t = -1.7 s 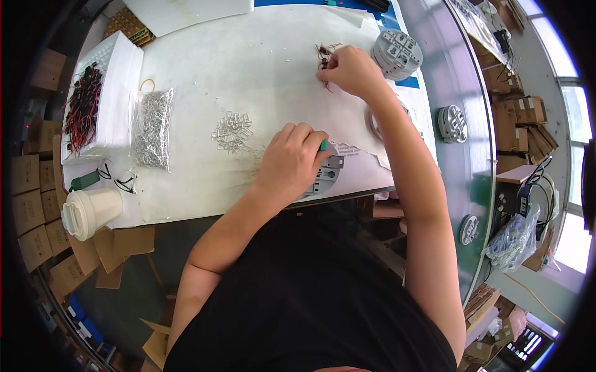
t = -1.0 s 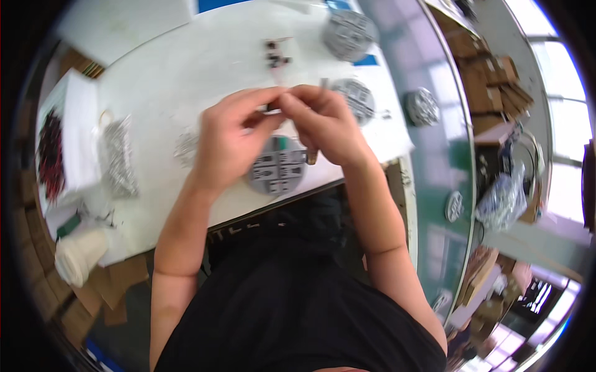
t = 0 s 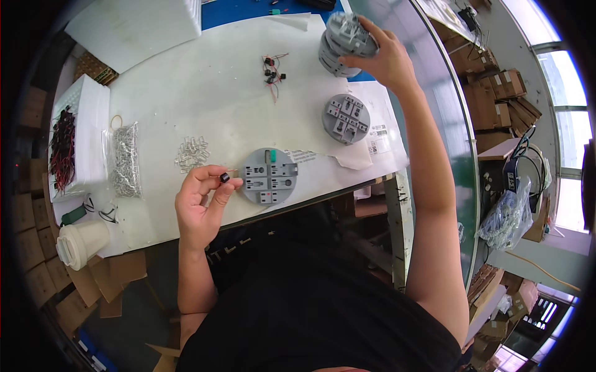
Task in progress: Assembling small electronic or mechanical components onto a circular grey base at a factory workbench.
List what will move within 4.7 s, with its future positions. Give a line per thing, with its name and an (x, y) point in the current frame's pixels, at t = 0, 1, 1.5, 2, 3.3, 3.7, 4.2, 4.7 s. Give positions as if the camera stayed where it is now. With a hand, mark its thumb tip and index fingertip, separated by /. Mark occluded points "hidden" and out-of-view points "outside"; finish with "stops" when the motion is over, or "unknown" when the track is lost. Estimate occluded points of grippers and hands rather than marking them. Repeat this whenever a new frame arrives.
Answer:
round grey plastic base: (269, 176) (269, 176) (269, 176) (269, 176) (276, 174) (262, 161) (263, 168) (268, 167)
slim metal hand tool: hidden (308, 177) (319, 178) (321, 178) (302, 217) (334, 180) (299, 176) (273, 173)
small green plastic block: (272, 156) (272, 156) (272, 156) (272, 156) (274, 154) (232, 156) (277, 166) hidden
small black component with red and black wires: (224, 177) (267, 178) (272, 172) (278, 172) (291, 175) (271, 172) (242, 168) (250, 167)
left hand: (229, 182)/(222, 173) (251, 187)/(243, 179) (257, 174)/(254, 169) (267, 178)/(270, 180) (272, 189)/(276, 147) (284, 191)/(272, 142) (266, 201)/(243, 145) (273, 199)/(248, 144)
right hand: (349, 63)/(368, 23) (268, 182)/(266, 168) (275, 182)/(274, 166) (278, 178)/(276, 165) (306, 201)/(292, 176) (321, 169)/(313, 148) (282, 170)/(292, 170) (276, 174)/(285, 174)

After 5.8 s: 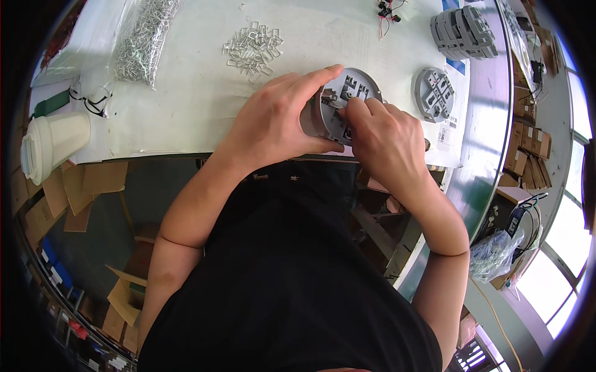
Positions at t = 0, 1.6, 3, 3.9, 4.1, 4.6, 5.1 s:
round grey plastic base: (434, 94) (434, 94) (322, 99) stops
slim metal hand tool: (348, 111) (355, 123) hidden (382, 46) (376, 56) (376, 54) (369, 103)
small green plastic block: hidden hidden (320, 77) (300, 64) (299, 62) stops
left hand: (332, 143)/(342, 69) (307, 115)/(318, 77) (331, 132)/(342, 80) (316, 133)/(321, 72) (316, 132)/(318, 71) stops
right hand: (349, 118)/(358, 119) (335, 141)/(350, 123) (363, 75)/(356, 66) (346, 63)/(351, 53) (348, 73)/(352, 59) (346, 70)/(354, 58) (349, 91)/(348, 72)

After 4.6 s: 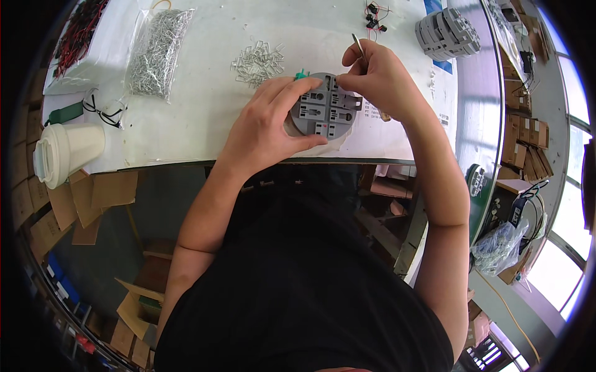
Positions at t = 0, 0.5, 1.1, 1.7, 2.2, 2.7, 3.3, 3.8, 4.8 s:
slim metal hand tool: (366, 63) (363, 109) (399, 108) (392, 87) (407, 44) (422, 115) (378, 126) (342, 138) (391, 114)
small green plastic block: (301, 75) (298, 72) (322, 75) (334, 81) (344, 86) (344, 86) (344, 86) (344, 86) (342, 128)
small black component with red and black wires: hidden hidden hidden (384, 30) (376, 12) (379, 104) (355, 121) (344, 118) (309, 89)
left hand: (316, 137)/(315, 84) (317, 134)/(315, 81) (324, 82)/(324, 72) (332, 96)/(339, 82) (344, 96)/(349, 65) (360, 108)/(358, 98) (320, 113)/(312, 111) (316, 117)/(309, 110) (322, 139)/(328, 88)
right hand: (340, 80)/(346, 68) (344, 99)/(342, 82) (379, 87)/(377, 96) (375, 79)/(376, 76) (382, 50)/(382, 43) (365, 112)/(377, 97) (358, 127)/(360, 112) (351, 134)/(348, 118) (387, 121)/(382, 112)

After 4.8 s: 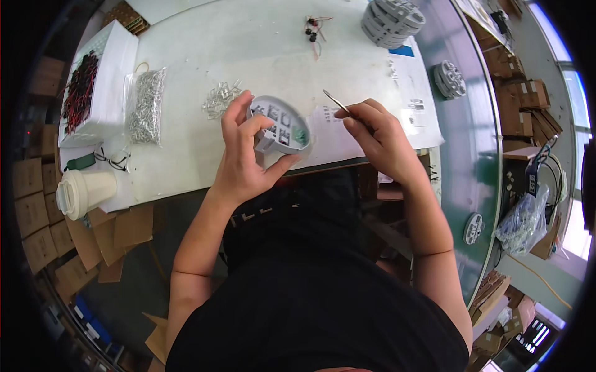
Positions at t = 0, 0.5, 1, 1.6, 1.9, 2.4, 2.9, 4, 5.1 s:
round grey plastic base: (278, 125) (286, 127) (294, 121) (294, 122) (295, 121) (294, 122) (295, 123) (324, 111) hidden
round grey plastic base: (453, 79) (453, 79) (453, 79) (453, 79) (453, 79) (453, 79) (453, 79) (453, 79) (424, 100)
round grey plastic base: (443, 83) (443, 83) (443, 83) (443, 83) (443, 83) (443, 83) (443, 83) (443, 83) (410, 103)
slim metal hand tool: (349, 113) (310, 132) (302, 129) (302, 129) (300, 127) (298, 125) (297, 126) hidden hidden
small green plastic block: (301, 138) (308, 129) hidden hidden hidden hidden hidden (279, 132) hidden
small black component with red and black wires: (258, 112) (264, 123) (271, 118) (272, 119) (273, 119) (273, 119) (273, 120) hidden hidden
left hand: (292, 153)/(275, 106) (292, 163)/(269, 98) (300, 157)/(273, 92) (301, 158)/(275, 92) (302, 158)/(275, 93) (303, 157)/(276, 93) (302, 159)/(276, 93) (273, 127)/(278, 119) (293, 136)/(293, 130)
right hand: (345, 120)/(341, 114) (319, 139)/(318, 132) (309, 132)/(325, 135) (306, 131)/(323, 135) (306, 132)/(321, 134) (313, 128)/(321, 130) (311, 132)/(324, 133) (339, 128)/(356, 98) (415, 135)/(427, 77)

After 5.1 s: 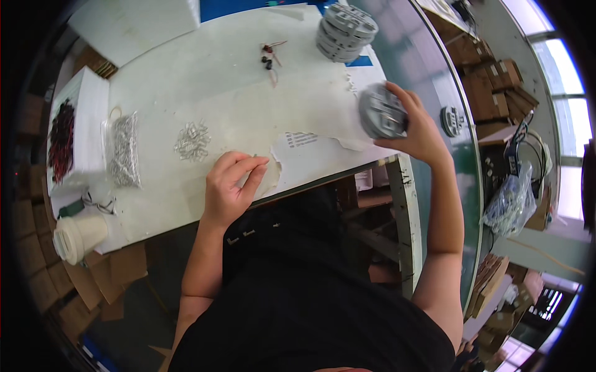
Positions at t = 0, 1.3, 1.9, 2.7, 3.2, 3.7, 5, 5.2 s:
round grey plastic base: (386, 112) (251, 165) (245, 157) stops
round grey plastic base: (374, 114) (351, 97) stops
slim metal hand tool: hidden (222, 101) (270, 105) (288, 152) (281, 166) (290, 80) (304, 126) (300, 129)
small green plastic block: hidden hidden hidden (234, 149) (246, 135) (250, 137) hidden hidden
small black component with red and black wires: (268, 65) (268, 65) (268, 65) (268, 65) (268, 65) (268, 65) (267, 143) (270, 153)
left hand: (263, 165)/(263, 159) (269, 186)/(252, 139) (265, 180)/(238, 136) (257, 174)/(232, 135) (248, 142)/(245, 131) (253, 144)/(251, 128) (257, 148)/(253, 143) (261, 163)/(258, 160)
right hand: (384, 144)/(390, 86) (226, 110)/(226, 104) (256, 121)/(267, 121) (277, 148)/(273, 138) (272, 153)/(270, 143) (275, 87)/(284, 82) (274, 151)/(270, 135) (271, 160)/(269, 144)

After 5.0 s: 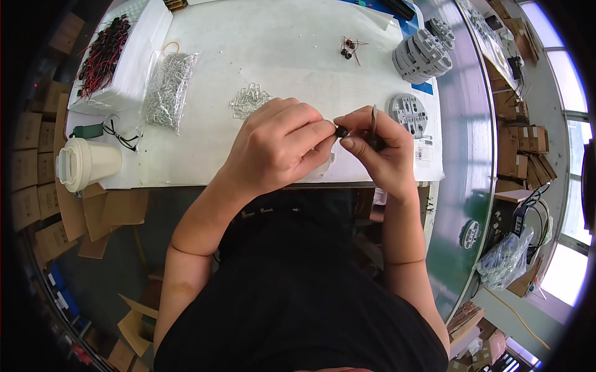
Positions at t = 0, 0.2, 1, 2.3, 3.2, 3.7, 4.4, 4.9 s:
slim metal hand tool: (373, 128) (374, 130) (378, 159) (378, 170) (364, 147) (326, 135) (371, 153) (344, 139)
small black component with red and black wires: (341, 132) (343, 142) (344, 150) (347, 187) (334, 148) (324, 146) (335, 159) (324, 145)
left hand: (327, 134)/(327, 127) (326, 149)/(325, 145) (329, 154)/(328, 160) (332, 180)/(324, 174) (304, 147)/(298, 146) (301, 143)/(291, 144) (312, 164)/(310, 157) (313, 145)/(304, 146)
right hand: (338, 141)/(339, 126) (337, 149)/(339, 133) (334, 151)/(344, 141) (352, 193)/(338, 180) (333, 154)/(335, 142) (327, 146)/(327, 134) (335, 168)/(333, 149) (331, 152)/(334, 141)

